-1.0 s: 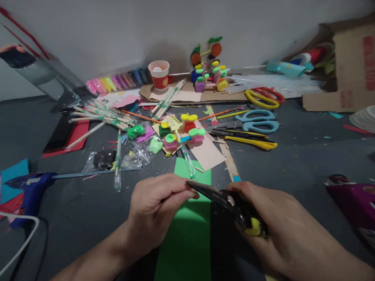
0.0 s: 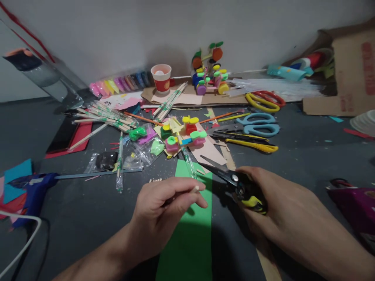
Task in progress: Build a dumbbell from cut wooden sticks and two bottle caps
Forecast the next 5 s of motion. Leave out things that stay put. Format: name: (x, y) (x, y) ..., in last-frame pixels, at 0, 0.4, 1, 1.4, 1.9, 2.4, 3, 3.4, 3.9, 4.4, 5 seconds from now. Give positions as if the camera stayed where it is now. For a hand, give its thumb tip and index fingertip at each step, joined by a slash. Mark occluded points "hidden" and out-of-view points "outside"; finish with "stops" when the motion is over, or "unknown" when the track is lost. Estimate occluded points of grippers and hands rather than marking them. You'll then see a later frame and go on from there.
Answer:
black and yellow metal snips: (246, 190) (249, 214) (250, 209) (245, 217) (249, 214) (247, 218) (246, 218) (248, 218) (248, 218) (251, 185) (270, 188)
bunch of short cut wooden sticks: (196, 189) (198, 195) (197, 193) (195, 193) (195, 193) (195, 194) (196, 193) (197, 194) (195, 195) (197, 192) (205, 201)
left hand: (193, 192)/(206, 190) (194, 193)/(207, 203) (193, 195)/(204, 200) (188, 192)/(199, 198) (194, 193)/(201, 200) (191, 192)/(201, 198) (190, 193)/(200, 198) (192, 194)/(202, 199) (195, 192)/(201, 202) (197, 192)/(208, 201) (211, 200)/(210, 222)
right hand: (242, 193)/(235, 179) (238, 214)/(226, 193) (241, 213)/(230, 197) (236, 219)/(226, 209) (248, 214)/(234, 201) (241, 222)/(230, 208) (239, 218)/(230, 207) (240, 221)/(227, 206) (246, 220)/(236, 213) (242, 193)/(249, 185) (228, 221)/(206, 211)

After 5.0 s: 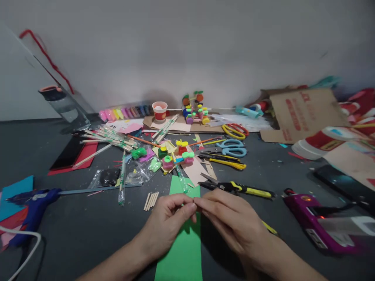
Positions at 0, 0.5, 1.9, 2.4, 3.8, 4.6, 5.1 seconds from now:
bunch of short cut wooden sticks: (193, 201) (171, 195) (175, 196) (175, 202) (170, 210) (170, 206) (173, 200)
left hand: (197, 201)/(197, 220) (176, 180)/(175, 183) (170, 176)/(181, 182) (173, 179)/(184, 187) (173, 176)/(189, 199) (168, 176)/(183, 192) (169, 174)/(183, 182)
right hand: (208, 213)/(193, 206) (201, 204)/(199, 208) (181, 205)/(173, 186) (175, 211)/(167, 193) (168, 223)/(162, 207) (172, 216)/(163, 201) (174, 200)/(170, 204)

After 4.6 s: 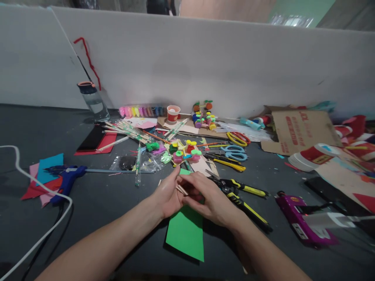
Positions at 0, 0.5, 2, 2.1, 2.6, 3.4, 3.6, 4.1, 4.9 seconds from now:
bunch of short cut wooden sticks: (182, 189) (185, 183) (196, 186) (196, 186) (201, 176) (198, 178) (197, 178) (180, 188) (174, 181)
small set of short cut wooden sticks: (160, 183) (160, 183) (160, 183) (160, 183) (160, 183) (170, 185) (173, 184) (171, 185) (169, 184)
left hand: (180, 167)/(193, 178) (183, 163)/(195, 171) (208, 184)/(201, 191) (207, 184)/(200, 190) (185, 165)/(184, 172) (167, 189)/(163, 183) (169, 190)/(165, 183) (165, 187)/(162, 183) (174, 163)/(176, 174)
right hand: (183, 196)/(177, 183) (187, 183)/(183, 186) (192, 190)/(187, 180) (192, 189)/(187, 177) (197, 180)/(194, 171) (196, 179)/(193, 170) (194, 181)/(191, 172) (180, 192)/(175, 183) (173, 184)/(168, 172)

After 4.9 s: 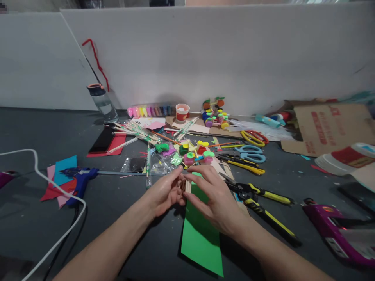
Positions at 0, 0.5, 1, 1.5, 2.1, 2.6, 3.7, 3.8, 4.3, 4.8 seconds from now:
bunch of short cut wooden sticks: (187, 187) (163, 172) (163, 172) (163, 171) (177, 178) (179, 182) (181, 184) (181, 184) (179, 184) (174, 191)
small set of short cut wooden sticks: (181, 189) (180, 188) (176, 187) (184, 172) hidden hidden hidden hidden hidden hidden
left hand: (187, 167)/(189, 179) (165, 159)/(170, 166) (165, 159)/(170, 164) (162, 160)/(167, 161) (178, 167)/(181, 165) (181, 170)/(186, 168) (189, 179)/(191, 177) (187, 178)/(190, 175) (176, 167)/(189, 172) (170, 165)/(178, 177)
right hand: (186, 189)/(181, 177) (184, 192)/(183, 187) (179, 189)/(182, 186) (182, 175)/(188, 178) (183, 175)/(179, 170) (181, 179)/(177, 171) (182, 194)/(174, 174) (181, 194)/(174, 175) (179, 195)/(172, 177) (177, 196)/(166, 182)

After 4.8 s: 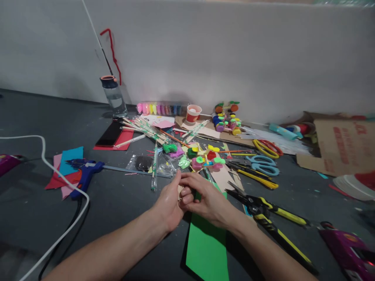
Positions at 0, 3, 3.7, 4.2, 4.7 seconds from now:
bunch of short cut wooden sticks: (181, 197) hidden hidden (176, 208) (183, 206)

